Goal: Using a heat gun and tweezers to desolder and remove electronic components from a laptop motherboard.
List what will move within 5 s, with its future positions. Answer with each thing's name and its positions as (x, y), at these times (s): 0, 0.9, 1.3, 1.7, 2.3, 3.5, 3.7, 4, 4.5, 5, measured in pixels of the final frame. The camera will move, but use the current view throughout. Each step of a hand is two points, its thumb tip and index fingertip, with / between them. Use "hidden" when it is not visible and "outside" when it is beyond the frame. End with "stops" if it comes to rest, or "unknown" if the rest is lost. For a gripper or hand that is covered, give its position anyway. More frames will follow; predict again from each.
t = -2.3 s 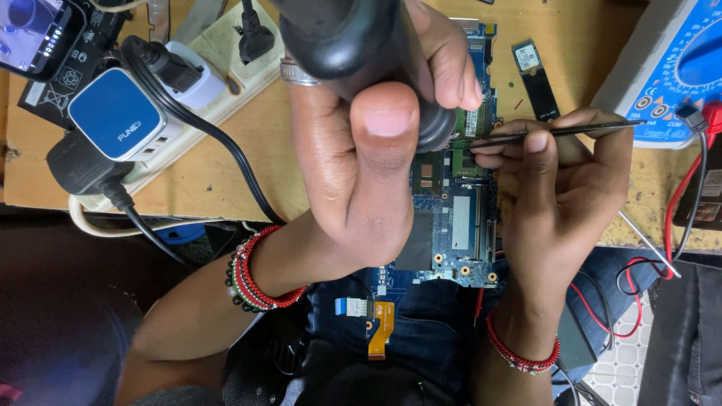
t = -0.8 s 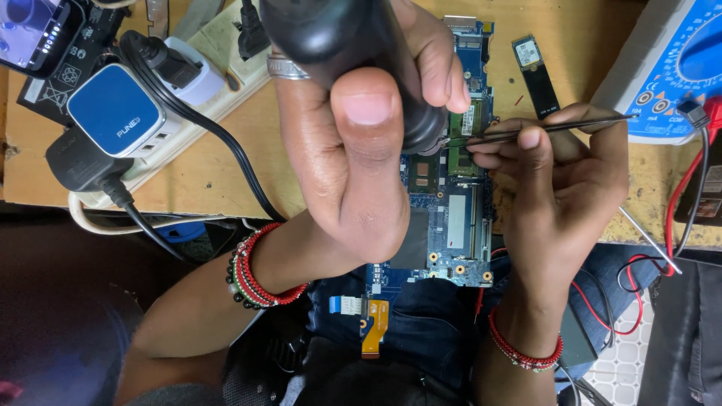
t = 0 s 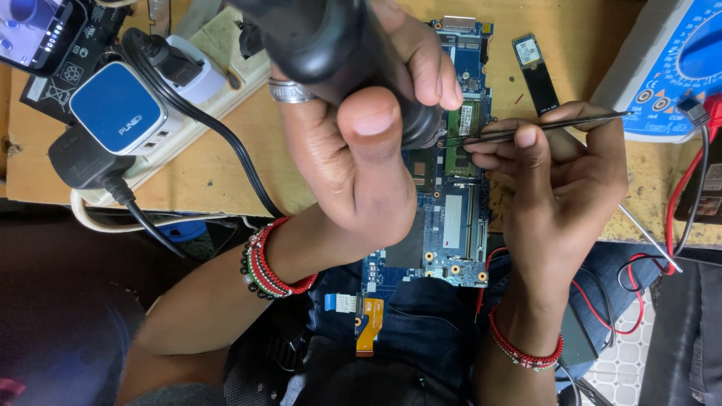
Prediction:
black heat gun: (333, 51) (295, 71) (289, 73) (294, 72) (274, 78) (280, 77) (247, 59) (271, 42) (302, 50) (335, 45)
black tweezers: (537, 129) (532, 129) (529, 130) (524, 131) (532, 134) (575, 222) (545, 254) (498, 274) (513, 274) (489, 286)
blue laptop motherboard: (434, 177) (434, 177) (434, 177) (434, 177) (434, 177) (434, 177) (434, 177) (434, 177) (449, 175) (451, 168)
left hand: (372, 106)/(380, 27) (329, 133)/(352, 45) (324, 129)/(347, 36) (328, 131)/(352, 38) (310, 139)/(339, 41) (320, 157)/(376, 54) (287, 125)/(326, 22) (309, 105)/(317, 11) (345, 128)/(375, 37) (371, 118)/(384, 41)
right hand: (529, 121)/(546, 124) (525, 123)/(541, 123) (525, 123)/(539, 124) (516, 125)/(531, 126) (526, 127)/(544, 129) (569, 222)/(596, 214) (523, 231)/(546, 234) (483, 286)/(476, 264) (484, 268)/(488, 265) (473, 272)/(486, 250)

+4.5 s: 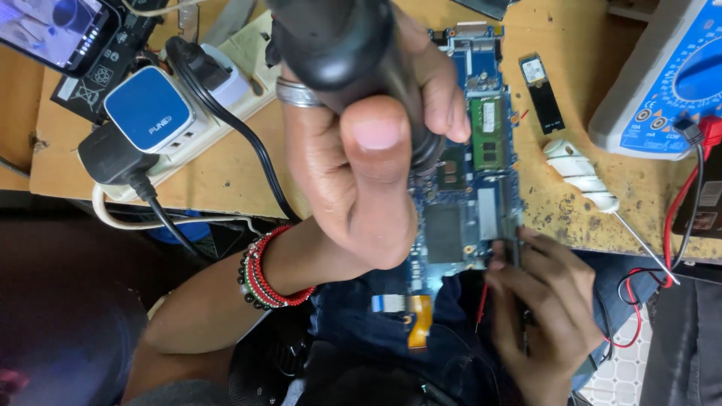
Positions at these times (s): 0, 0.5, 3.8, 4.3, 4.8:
black heat gun: (350, 56) (379, 53) (398, 53) (401, 56) (413, 56)
black tweezers: (517, 276) (495, 286) (466, 210) (472, 210) (483, 207)
left hand: (387, 123)/(410, 47) (410, 115)/(419, 51) (423, 94)/(434, 28) (429, 125)/(440, 59) (438, 96)/(449, 34)
right hand: (489, 269)/(493, 267) (480, 271)/(492, 251) (465, 216)/(455, 212) (475, 225)/(466, 218) (483, 226)/(477, 217)

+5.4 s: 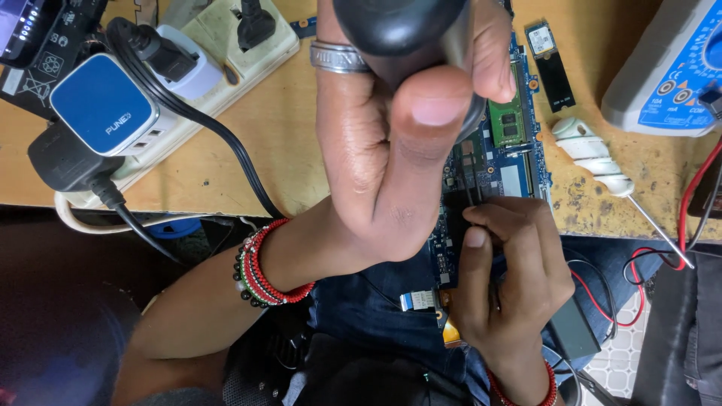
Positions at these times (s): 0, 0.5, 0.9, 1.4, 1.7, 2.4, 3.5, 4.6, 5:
black heat gun: (406, 34) (406, 34) (415, 37) (430, 39) (433, 42) (435, 42) (442, 43) (264, 34) (237, 32)
black tweezers: (475, 203) (470, 203) (469, 201) (468, 197) (469, 196) (471, 194) (471, 192) (598, 225) (575, 204)
left hand: (436, 91)/(448, 14) (437, 87)/(450, 13) (448, 88)/(470, 19) (467, 98)/(492, 11) (485, 107)/(508, 18) (498, 100)/outside (525, 94)/outside (254, 112)/outside (186, 136)/(53, 40)
right hand: (480, 228)/(468, 215) (476, 223)/(465, 215) (477, 222)/(465, 214) (469, 217)/(464, 211) (474, 214)/(462, 212) (477, 212)/(466, 212) (478, 210)/(466, 212) (440, 272)/(552, 213) (431, 252)/(559, 182)

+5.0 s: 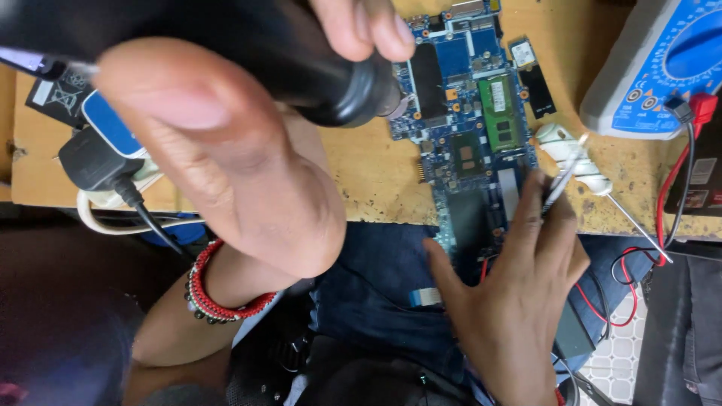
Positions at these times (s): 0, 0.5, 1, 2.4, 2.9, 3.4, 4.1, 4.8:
black heat gun: (254, 39) (274, 50) (360, 53) hidden hidden hidden hidden hidden
black tweezers: (555, 194) (594, 204) (549, 203) (461, 225) stops
blue laptop motherboard: (478, 156) (485, 180) (451, 179) (455, 157) stops
left hand: (216, 119)/(96, 48) (220, 127)/outside (401, 146)/(445, 38) unknown
right hand: (426, 243)/(539, 174) (462, 282)/(570, 187) (474, 269)/(536, 150) (477, 244)/(465, 228) (478, 243)/(461, 229) (476, 239)/(460, 229) (478, 233)/(460, 226) (473, 230)/(461, 223)

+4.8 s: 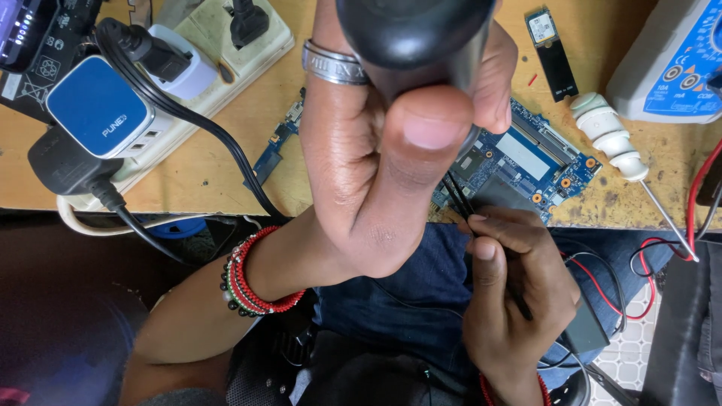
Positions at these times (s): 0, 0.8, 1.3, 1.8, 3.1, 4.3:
black heat gun: hidden hidden hidden (388, 30) (377, 29) (371, 27)
black tweezers: (474, 223) (477, 225) (473, 222) (469, 219) (467, 219) (462, 212)
right hand: (489, 237)/(475, 227) (500, 238)/(481, 229) (491, 234)/(475, 226) (485, 232)/(471, 222) (483, 228)/(471, 219) (474, 222)/(466, 209)

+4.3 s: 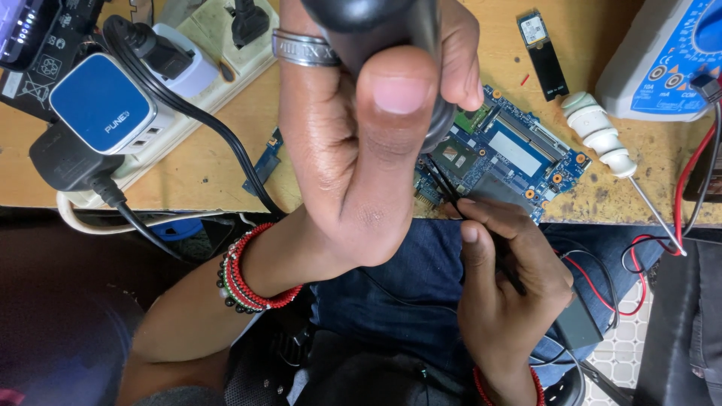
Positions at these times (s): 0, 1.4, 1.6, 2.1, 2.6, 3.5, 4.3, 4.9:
black heat gun: (378, 27) (371, 3) (367, 8) (369, 14) (371, 20) (383, 23) (376, 24) (362, 17)
black tweezers: (460, 210) (468, 215) (468, 216) (490, 241) (477, 235) (467, 233) (597, 261) (610, 170)
left hand: (400, 74)/(416, 13) (385, 73)/outside (383, 77)/outside (389, 70)/(417, 5) (383, 78)/(411, 28) (399, 71)/(424, 15) (393, 56)/outside (389, 77)/(410, 3)
right hand: (471, 219)/(464, 207) (482, 218)/(476, 204) (482, 219)/(477, 205) (475, 221)/(478, 224) (464, 221)/(462, 223) (452, 219)/(451, 218) (546, 221)/(568, 215) (637, 171)/(640, 146)

